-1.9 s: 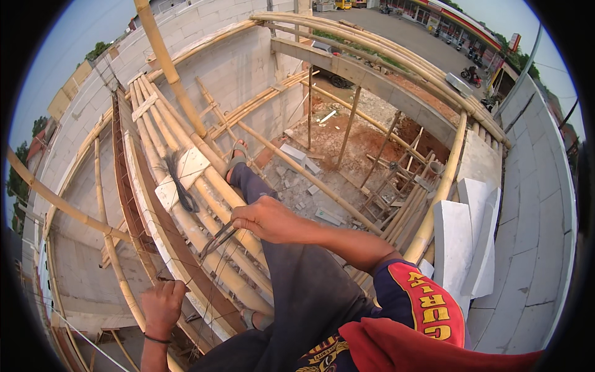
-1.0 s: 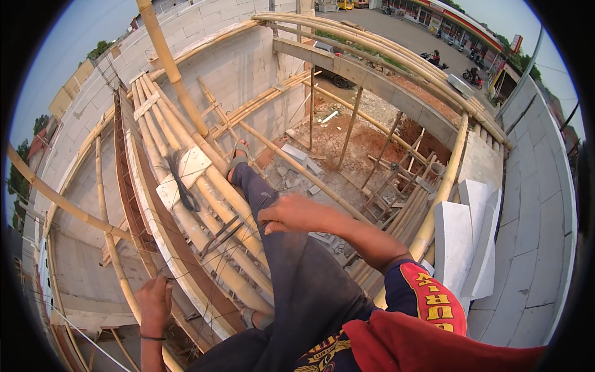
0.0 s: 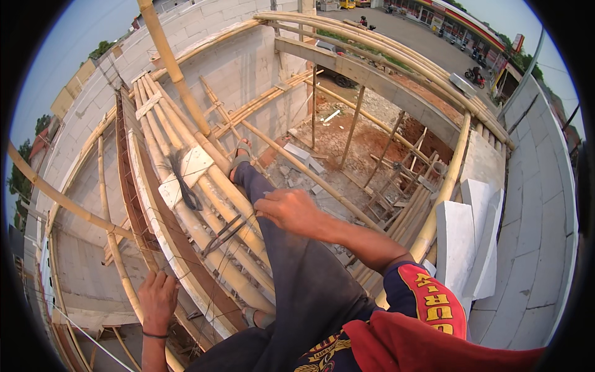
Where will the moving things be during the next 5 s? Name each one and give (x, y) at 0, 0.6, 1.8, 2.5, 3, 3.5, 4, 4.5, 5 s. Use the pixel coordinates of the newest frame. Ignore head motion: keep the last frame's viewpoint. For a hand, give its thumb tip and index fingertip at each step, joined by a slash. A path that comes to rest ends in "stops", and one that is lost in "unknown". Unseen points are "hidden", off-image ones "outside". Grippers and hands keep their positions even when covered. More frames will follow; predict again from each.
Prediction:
long thin strand of tie wire: (216, 246) (221, 247) (215, 270) (214, 270) (213, 238) (217, 239) (218, 225) (217, 238) (207, 231)
left hand: (177, 286)/(170, 287) (180, 288)/(175, 287) (159, 283)/(152, 284) (150, 283)/(145, 283) (150, 283)/(146, 285) (145, 285)/(142, 284) (140, 284)/(135, 284) (132, 288)/(128, 286) (130, 292)/(127, 294)
right hand: (262, 214)/(264, 208) (275, 220)/(273, 216) (282, 248)/(285, 243) (290, 250)/(289, 249) (287, 199)/(289, 196) (290, 193)/(290, 191) (284, 186)/(287, 184) (286, 194)/(283, 192) (284, 189)/(282, 191)

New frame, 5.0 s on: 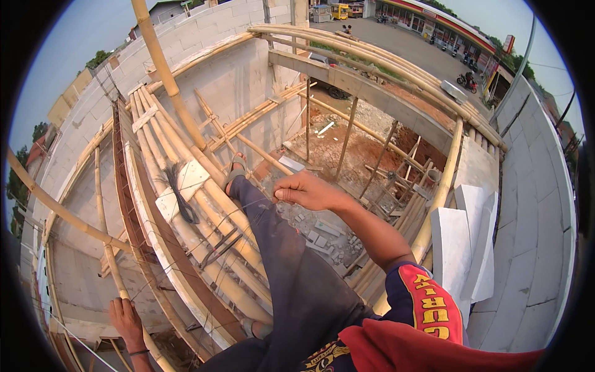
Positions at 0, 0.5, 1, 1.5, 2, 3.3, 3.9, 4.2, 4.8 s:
metal pincer pliers: (219, 248) (219, 248) (219, 248) (219, 248) (219, 248) (202, 256) (212, 243) (184, 260) (166, 287)
long thin strand of tie wire: (205, 244) (205, 252) (209, 254) (212, 270) (209, 277) (161, 291) (159, 297) (141, 293) (146, 295)
left hand: (129, 302)/(126, 305) (129, 303)/(126, 308) (126, 305)/(125, 310) (125, 304)/(122, 312) (116, 306)/(112, 313) (167, 295)/(168, 295) (163, 303)/(165, 304) (141, 297)/(142, 298) (146, 299)/(147, 298)
right hand: (279, 202)/(277, 204) (283, 207)/(283, 203) (287, 212)/(286, 211) (300, 236)/(302, 232) (298, 241)/(309, 240) (214, 245)/(211, 236) (223, 244)/(216, 237) (196, 264)/(188, 256) (209, 299)/(197, 290)

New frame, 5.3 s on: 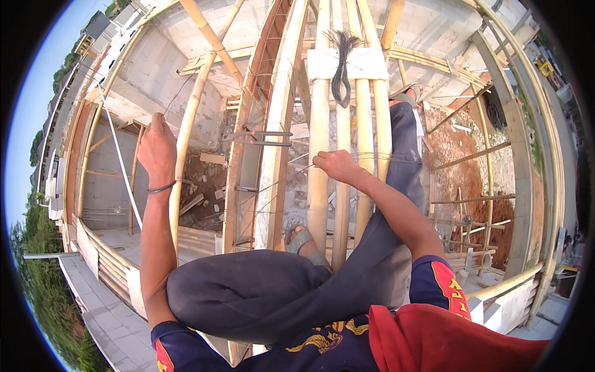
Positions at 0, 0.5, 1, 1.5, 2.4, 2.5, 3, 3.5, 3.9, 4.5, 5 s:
long thin strand of tie wire: (165, 112) (154, 107) (197, 113) (213, 95) (251, 131) (257, 141) (334, 172) (321, 157) (322, 162) (323, 185) (310, 183)
left hand: (162, 122)/(161, 118) (148, 125)/(147, 122) (189, 122)/(192, 122) (213, 108)/(221, 111) (246, 98)/(261, 108) (263, 114)/(274, 127) (321, 174)/(330, 170) (308, 157)/(317, 147) (313, 165)/(315, 164) (323, 175)/(311, 189) (312, 171)/(295, 180)
right hand: (322, 165)/(321, 163) (316, 89)/(314, 87) (335, 96)/(333, 96) (364, 81)/(363, 79) (263, 218)/(261, 210) (265, 218)/(257, 205) (356, 155)/(350, 150) (333, 171)/(324, 164) (332, 176)/(322, 172) (336, 181)/(322, 195) (306, 192)/(323, 192)

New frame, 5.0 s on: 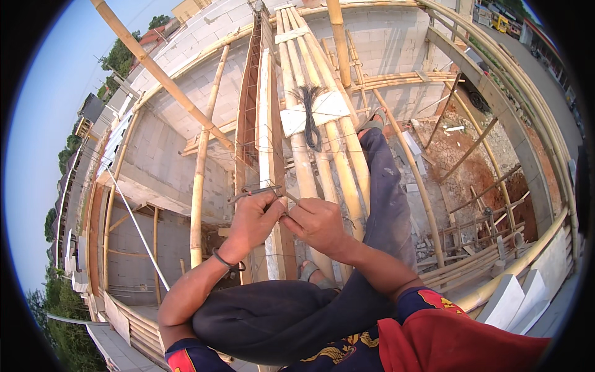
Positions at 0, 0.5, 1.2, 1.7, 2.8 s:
left hand: (283, 203)/(274, 213) (278, 200)/(274, 204) (275, 195)/(276, 208) (277, 207)/(280, 212) (282, 215)/(284, 211)
right hand: (283, 219)/(295, 216) (286, 213)/(277, 218) (288, 218)/(281, 209) (284, 228)/(276, 212) (299, 212)/(292, 208)

